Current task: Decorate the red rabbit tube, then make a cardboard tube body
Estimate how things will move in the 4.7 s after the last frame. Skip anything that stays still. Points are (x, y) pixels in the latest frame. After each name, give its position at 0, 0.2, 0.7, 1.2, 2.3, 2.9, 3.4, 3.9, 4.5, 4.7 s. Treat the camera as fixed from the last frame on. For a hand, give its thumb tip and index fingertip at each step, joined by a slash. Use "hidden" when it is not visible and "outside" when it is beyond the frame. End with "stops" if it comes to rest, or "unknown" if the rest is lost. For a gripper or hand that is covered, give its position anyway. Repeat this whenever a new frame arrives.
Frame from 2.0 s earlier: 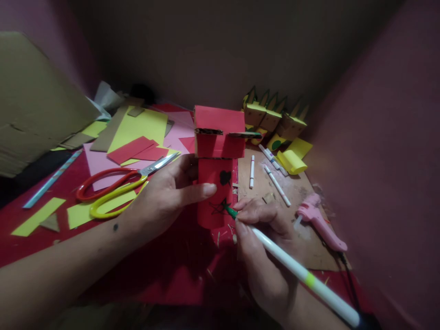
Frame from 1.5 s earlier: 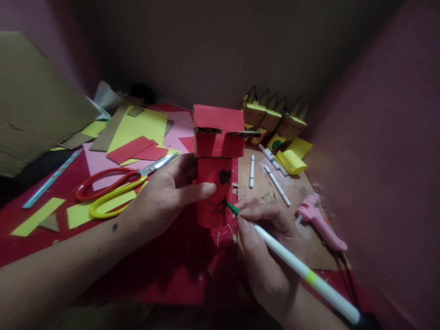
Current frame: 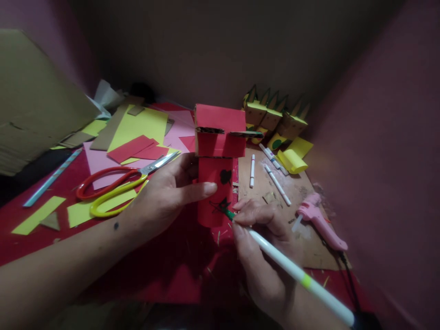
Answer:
white marker with green tip: (289, 267) (296, 263) (296, 263) (296, 266) (297, 265) (298, 265) (291, 269) (292, 268) (291, 269) (289, 270)
right hand: (238, 223)/(240, 231) (242, 220)/(245, 225) (243, 221)/(246, 225) (241, 221)/(245, 227) (243, 223)/(247, 226) (244, 225)/(248, 226) (239, 224)/(241, 230) stops

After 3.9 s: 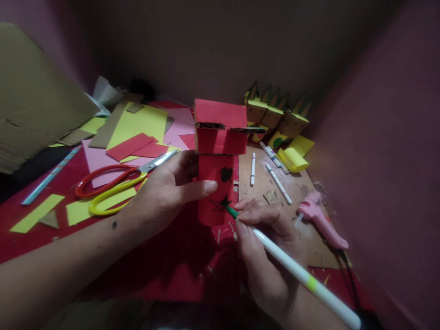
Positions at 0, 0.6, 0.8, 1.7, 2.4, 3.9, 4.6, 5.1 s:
white marker with green tip: (294, 267) (292, 268) (290, 269) (287, 268) (283, 268) (285, 267) (288, 268) (289, 269)

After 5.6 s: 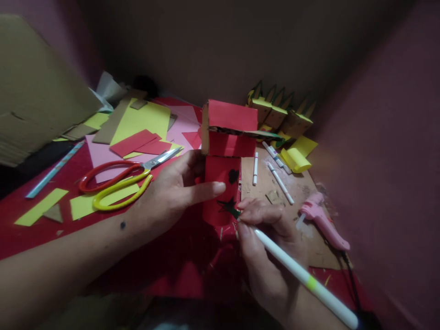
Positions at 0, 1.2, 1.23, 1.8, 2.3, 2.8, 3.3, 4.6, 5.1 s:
white marker with green tip: (293, 266) (285, 264) (285, 264) (283, 263) (288, 266) (290, 266) (283, 262) (293, 266) (290, 264)
right hand: (243, 220)/(246, 229) (237, 219)/(239, 224) (237, 219)/(239, 224) (237, 219)/(236, 224) (240, 220)/(241, 228) (241, 219)/(243, 230) (236, 220)/(236, 226) (241, 220)/(244, 228) (241, 222)/(245, 230)

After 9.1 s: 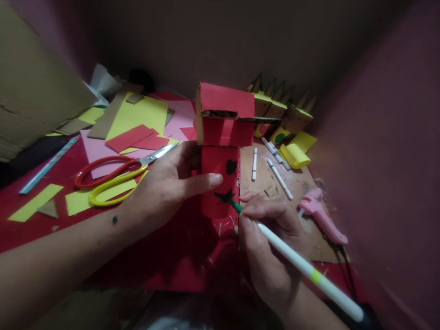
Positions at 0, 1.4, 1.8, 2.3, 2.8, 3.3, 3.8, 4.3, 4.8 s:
white marker with green tip: (298, 260) (288, 263) (286, 266) (289, 264) (295, 264) (292, 265) (292, 265) (295, 264) (301, 265)
right hand: (242, 218)/(246, 223) (239, 220)/(240, 229) (238, 222)/(241, 230) (240, 220)/(242, 229) (243, 221)/(246, 228) (242, 222)/(243, 230) (242, 219)/(244, 228) (242, 221)/(246, 227) (247, 222)/(253, 229)

